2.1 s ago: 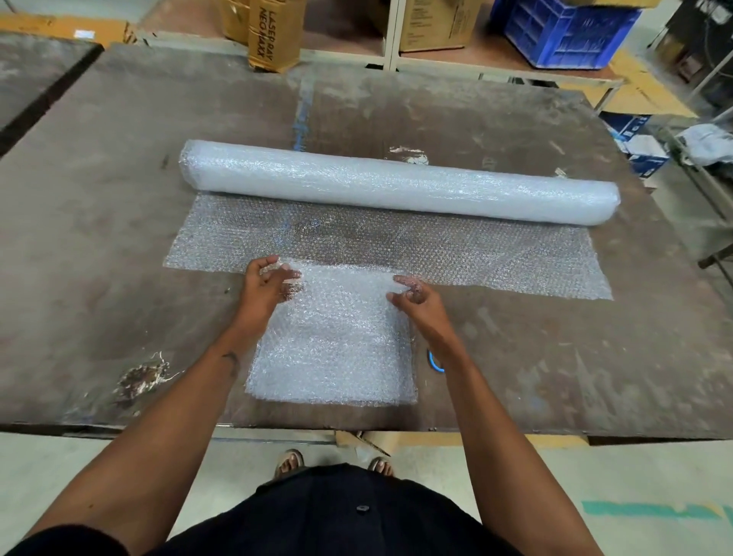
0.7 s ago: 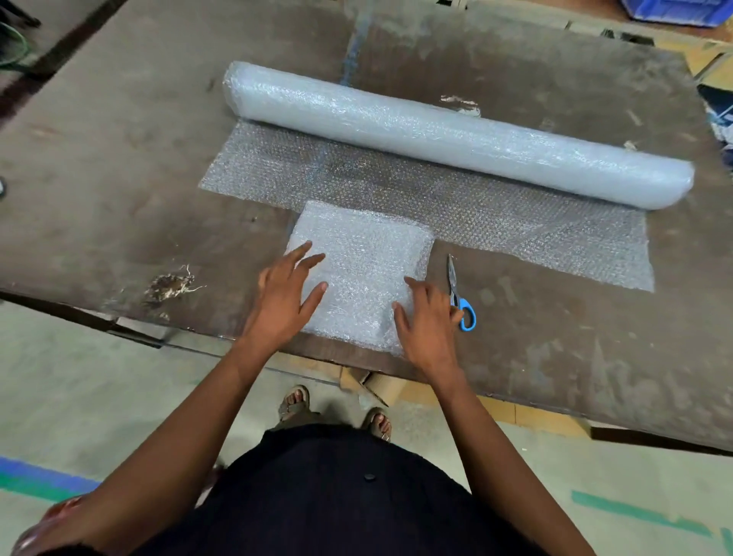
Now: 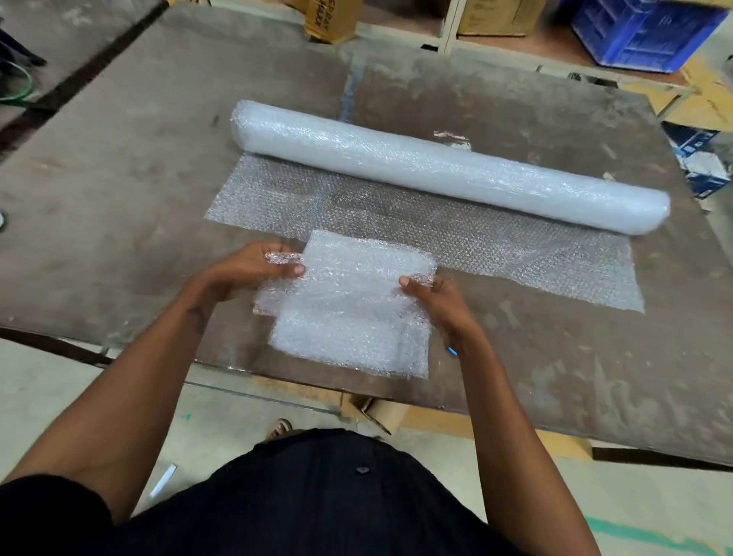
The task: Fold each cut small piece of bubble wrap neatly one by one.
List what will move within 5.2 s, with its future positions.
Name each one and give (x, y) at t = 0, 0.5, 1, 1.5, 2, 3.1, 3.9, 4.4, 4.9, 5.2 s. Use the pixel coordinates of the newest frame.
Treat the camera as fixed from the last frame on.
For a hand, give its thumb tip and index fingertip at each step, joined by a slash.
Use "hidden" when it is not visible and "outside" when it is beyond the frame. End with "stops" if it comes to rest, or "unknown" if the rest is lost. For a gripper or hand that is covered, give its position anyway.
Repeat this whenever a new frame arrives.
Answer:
small cut bubble wrap piece: (347, 293) (245, 269) (226, 268) (222, 270) stops
left hand: (297, 274)/(296, 269) (179, 244)/(177, 254) (198, 264)/(199, 240) (219, 264)/(205, 238) (325, 260)/(319, 239) (320, 254)/(310, 244) (411, 269)/(412, 276) (394, 263)/(393, 268) (389, 274)/(381, 273) (366, 256)/(364, 248)
right hand: (397, 281)/(397, 288) (300, 252)/(317, 248) (224, 271)/(233, 246) (255, 260)/(272, 238) (339, 281)/(349, 264) (423, 269)/(428, 272) (406, 284)/(416, 273) (409, 285)/(415, 277) (402, 296)/(405, 277) (393, 313)/(408, 283)

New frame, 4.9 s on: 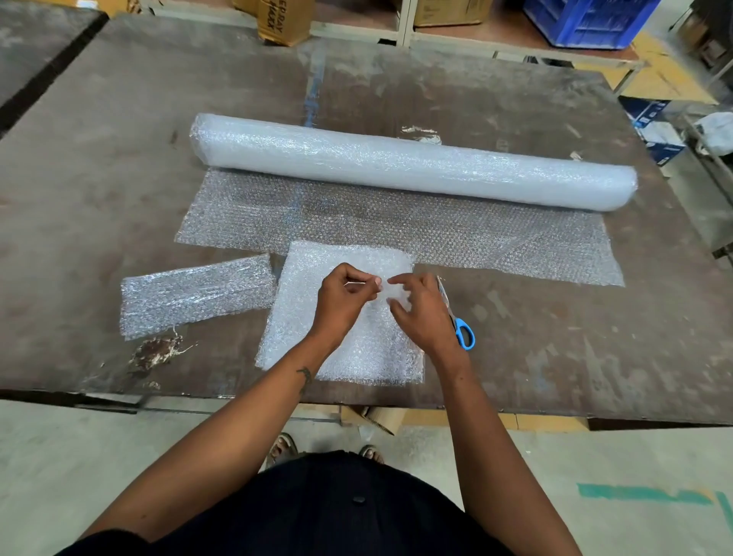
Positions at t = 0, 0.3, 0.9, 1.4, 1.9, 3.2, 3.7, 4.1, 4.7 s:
small cut bubble wrap piece: (344, 311) (344, 312) (339, 309) (333, 309) (327, 309) (316, 309) (318, 309) (314, 308) (281, 280)
left hand: (376, 281)/(367, 280) (350, 265)/(347, 256) (371, 260)/(344, 260) (364, 277)/(368, 284) (354, 271)/(358, 281) (318, 300)/(324, 274) (319, 314)/(318, 284) (315, 308)/(288, 272) (220, 243)/(240, 240)
right hand: (391, 301)/(392, 281) (385, 320)/(396, 286) (402, 327)/(403, 330) (384, 292)/(408, 305) (411, 294)/(412, 300) (320, 319)/(335, 289) (344, 299)/(359, 293) (332, 289)/(331, 294) (311, 275)/(309, 282)

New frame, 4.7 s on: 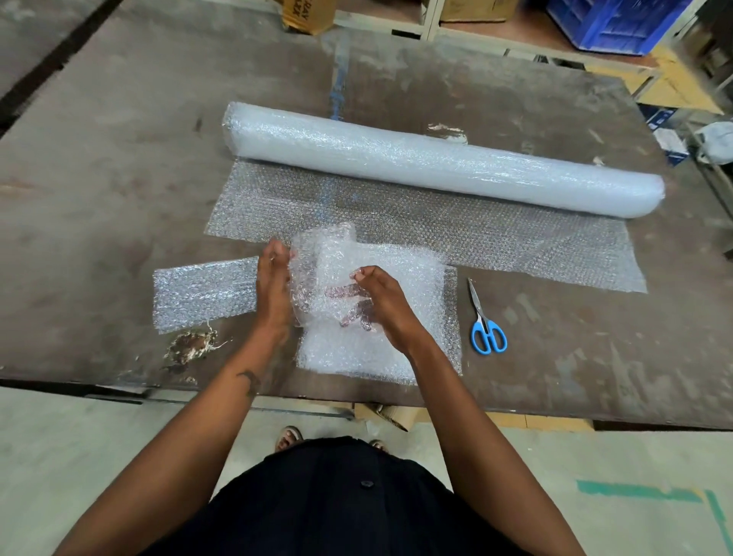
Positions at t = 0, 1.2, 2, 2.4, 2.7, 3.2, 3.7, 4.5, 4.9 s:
small cut bubble wrap piece: (324, 279) (234, 287) (234, 286) (226, 289) stops
small cut bubble wrap piece: (387, 315) (387, 315) (387, 315) (387, 315) (379, 311) (381, 310) (364, 309) (350, 308) (349, 306)
left hand: (273, 240)/(282, 237) (177, 287)/(135, 268) (237, 291)/(215, 263) (377, 317)/(385, 289) (418, 317)/(421, 291) (428, 271)/(405, 269) (374, 256)/(382, 266) (355, 243)/(346, 251) (344, 252)/(327, 227)
right hand: (356, 275)/(355, 282) (284, 268)/(296, 251) (312, 270)/(326, 253) (430, 309)/(458, 309) (444, 299)/(465, 297) (418, 292)/(413, 275) (363, 321)/(402, 258) (349, 335)/(359, 308) (300, 348)/(330, 314)

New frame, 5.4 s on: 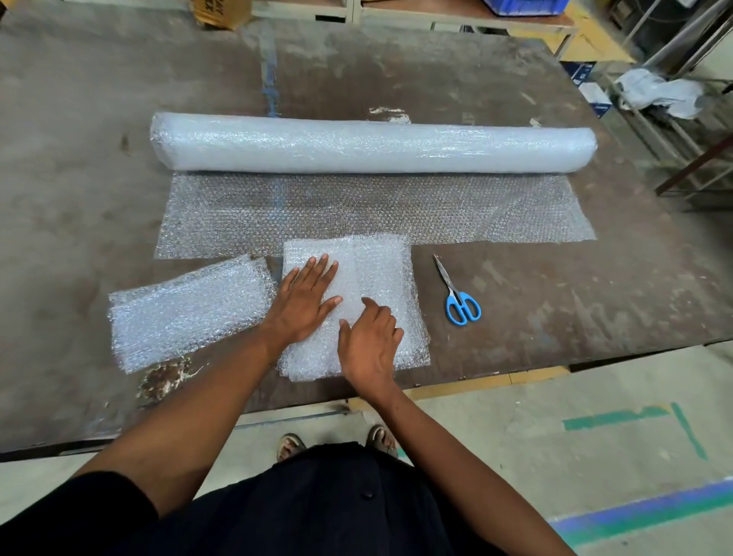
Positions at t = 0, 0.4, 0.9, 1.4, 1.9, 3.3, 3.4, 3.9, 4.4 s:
small cut bubble wrap piece: (321, 307) (316, 307) (262, 278) (216, 308) (188, 312) (196, 315) stops
left hand: (338, 296)/(333, 262) (309, 291)/(313, 262) (252, 235)/(232, 197) (175, 275)/(172, 285) (152, 317)/(76, 302) (340, 317)/(339, 281) (362, 322)/(365, 288) (377, 287)/(378, 280) (347, 270)/(355, 282)
right hand: (344, 321)/(362, 305) (330, 314)/(338, 309) (298, 311)/(269, 272) (262, 295)/(275, 297) (244, 276)/(263, 252) (388, 298)/(415, 288) (397, 298)/(418, 296) (393, 281)/(392, 276) (351, 306)/(374, 273)

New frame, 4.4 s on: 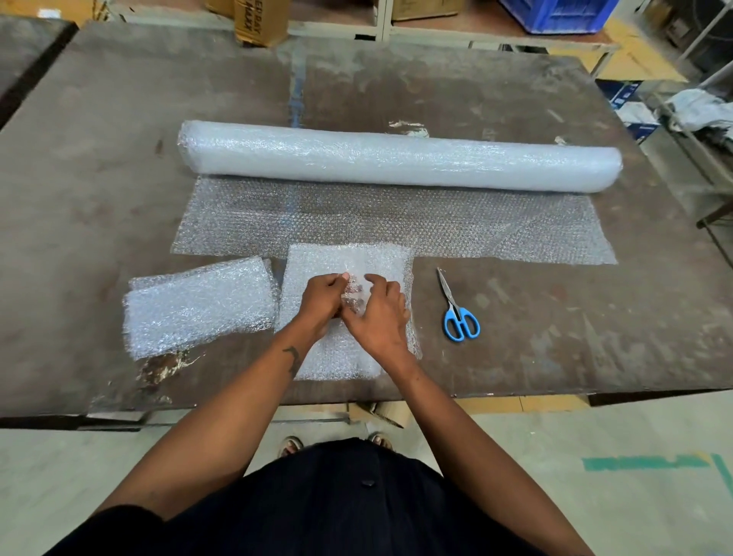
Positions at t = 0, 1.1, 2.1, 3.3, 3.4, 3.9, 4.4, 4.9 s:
small cut bubble wrap piece: (336, 312) (328, 309) (322, 311) (322, 312) (322, 312) (319, 311) (318, 312) (310, 312)
left hand: (344, 276)/(352, 288) (353, 289)/(346, 286) (358, 304)/(352, 309) (333, 321)/(336, 325) (320, 316)/(329, 325) (316, 317)/(305, 325) (314, 331)/(309, 302) (315, 329)/(297, 299)
right hand: (343, 311)/(370, 280) (375, 316)/(361, 314) (359, 321)/(365, 314) (375, 324)/(377, 330) (388, 323)/(389, 331) (418, 329)/(425, 326) (341, 317)/(350, 304) (324, 294)/(335, 309)

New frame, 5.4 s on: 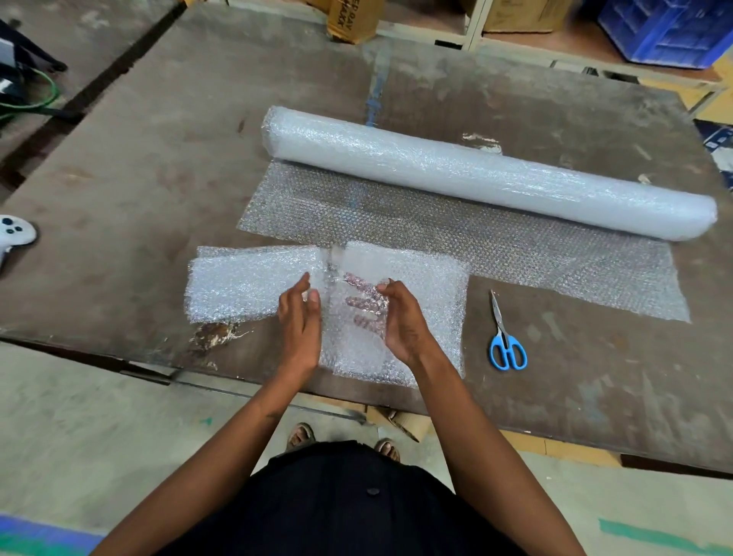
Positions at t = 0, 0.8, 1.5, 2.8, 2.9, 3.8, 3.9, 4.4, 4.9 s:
small cut bubble wrap piece: (353, 307) (262, 281) (254, 282) stops
small cut bubble wrap piece: (410, 313) (410, 313) (410, 313) (392, 315) (391, 314) (374, 310) (369, 309) stops
left hand: (306, 286)/(307, 273) (221, 258)/(218, 265) (241, 278)/(239, 252) (419, 313)/(417, 296) (418, 310)/(418, 297) (390, 283)/(384, 294) (382, 283)/(372, 293) (368, 289)/(363, 248) (379, 308)/(381, 281)
right hand: (370, 290)/(375, 288) (288, 267)/(298, 256) (258, 284)/(268, 255) (444, 310)/(470, 306) (438, 314)/(466, 310) (344, 355)/(388, 306) (340, 354)/(384, 308) (352, 339)/(377, 313) (389, 320)/(412, 310)

